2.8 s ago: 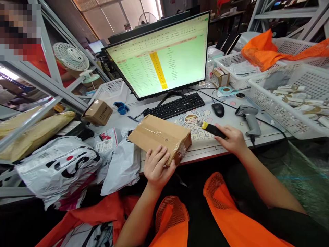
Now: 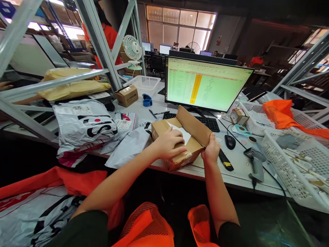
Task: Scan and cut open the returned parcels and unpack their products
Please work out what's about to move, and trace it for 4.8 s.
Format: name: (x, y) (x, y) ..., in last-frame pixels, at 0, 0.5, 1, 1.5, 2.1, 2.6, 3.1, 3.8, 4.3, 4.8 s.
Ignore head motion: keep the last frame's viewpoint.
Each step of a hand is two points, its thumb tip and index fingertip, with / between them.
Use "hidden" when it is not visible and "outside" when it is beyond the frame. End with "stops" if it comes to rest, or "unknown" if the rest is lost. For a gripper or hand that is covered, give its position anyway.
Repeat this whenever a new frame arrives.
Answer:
brown cardboard parcel box: (181, 141) (179, 142) (174, 143) (172, 145) (171, 140) (165, 140) (158, 135) (167, 137) (164, 139) (152, 132)
white printed card packet: (180, 133) (180, 133) (180, 133) (183, 134) (175, 144) (174, 124) (205, 147) stops
white Sbeauty product box: hidden hidden hidden hidden hidden hidden (172, 127) (172, 127) (172, 132) (226, 153)
left hand: (185, 151)/(184, 146) (159, 155)/(156, 152) (151, 156)/(152, 154) (163, 138)/(159, 126) (154, 115)/(154, 119) (155, 116)/(152, 119) (140, 109)/(138, 112) (167, 119)/(163, 122) (162, 122)/(158, 121) (143, 114)/(141, 114)
right hand: (214, 133)/(205, 134) (208, 140)/(201, 140) (215, 139)/(215, 130) (187, 137)/(184, 123) (166, 145)/(169, 128) (174, 125)/(172, 117) (216, 134)/(218, 130) (179, 150)/(176, 146) (169, 144)/(167, 140) (246, 164)/(257, 158)

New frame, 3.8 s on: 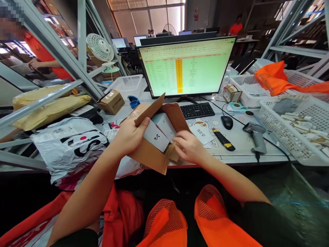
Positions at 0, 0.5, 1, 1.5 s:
brown cardboard parcel box: (157, 136) (154, 138) (140, 134) (135, 134)
white Sbeauty product box: (166, 125) (164, 128) (221, 138) (196, 135)
left hand: (150, 117)/(149, 121) (146, 122)/(144, 121) (124, 119)/(123, 119) (115, 123)/(112, 122)
right hand: (174, 145)/(171, 142) (164, 142)/(161, 138) (243, 143)/(253, 135) (212, 125)/(214, 121)

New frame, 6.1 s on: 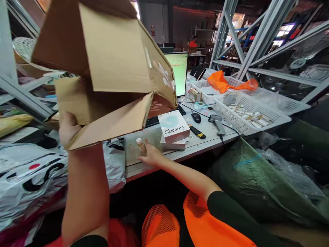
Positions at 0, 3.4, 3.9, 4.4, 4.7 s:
small bottle with white cap: (141, 146) (139, 147) (134, 144) (151, 133) (153, 135)
grey handheld barcode scanner: (217, 123) (217, 123) (215, 123) (204, 131) (192, 140)

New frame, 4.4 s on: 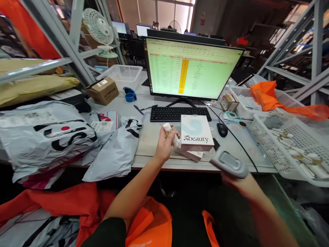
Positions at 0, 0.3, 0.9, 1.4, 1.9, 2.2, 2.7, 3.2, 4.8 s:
small bottle with white cap: (171, 134) (173, 137) (151, 130) (152, 131) (152, 131) (152, 131) (152, 131) (152, 131) (150, 128)
grey handheld barcode scanner: (233, 155) (219, 162) (249, 149) stops
left hand: (174, 130)/(171, 127) (175, 136)/(173, 131) (156, 133)/(151, 124) (160, 145)/(160, 147) (158, 147)/(158, 151) (161, 151)/(160, 147) (160, 166)/(161, 159) (157, 169)/(159, 168) (155, 124)/(146, 116)

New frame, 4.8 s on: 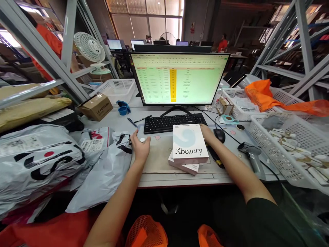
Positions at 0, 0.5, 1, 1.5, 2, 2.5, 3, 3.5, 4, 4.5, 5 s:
small bottle with white cap: (142, 142) (142, 143) (140, 143) (139, 143) (140, 143) (141, 143) (140, 142) (140, 142) (141, 143) (141, 144) (155, 142)
left hand: (148, 138)/(138, 131) (149, 139)/(140, 134) (149, 139)/(140, 135) (148, 139)/(141, 136) (149, 139)/(141, 136) (148, 140)/(142, 137) (148, 139)/(142, 138) (148, 139)/(143, 138) (148, 139)/(143, 138) (149, 140)/(142, 137) (167, 142)/(154, 128)

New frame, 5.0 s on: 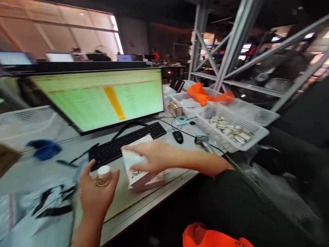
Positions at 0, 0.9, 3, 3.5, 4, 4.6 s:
white Sbeauty product box: (149, 185) (149, 185) (149, 172) (154, 182) (148, 177) (151, 179)
white Sbeauty product box: (142, 165) (144, 158) (82, 205) (82, 205) (94, 210) (106, 216)
left hand: (120, 171)/(98, 160) (135, 177)/(130, 161) (123, 224)/(109, 211) (131, 206)/(137, 180) unknown
right hand: (135, 157)/(128, 149) (176, 157)/(174, 149) (160, 186)/(164, 166) (181, 181)/(173, 166) (167, 181)/(166, 160) (174, 184)/(170, 162)

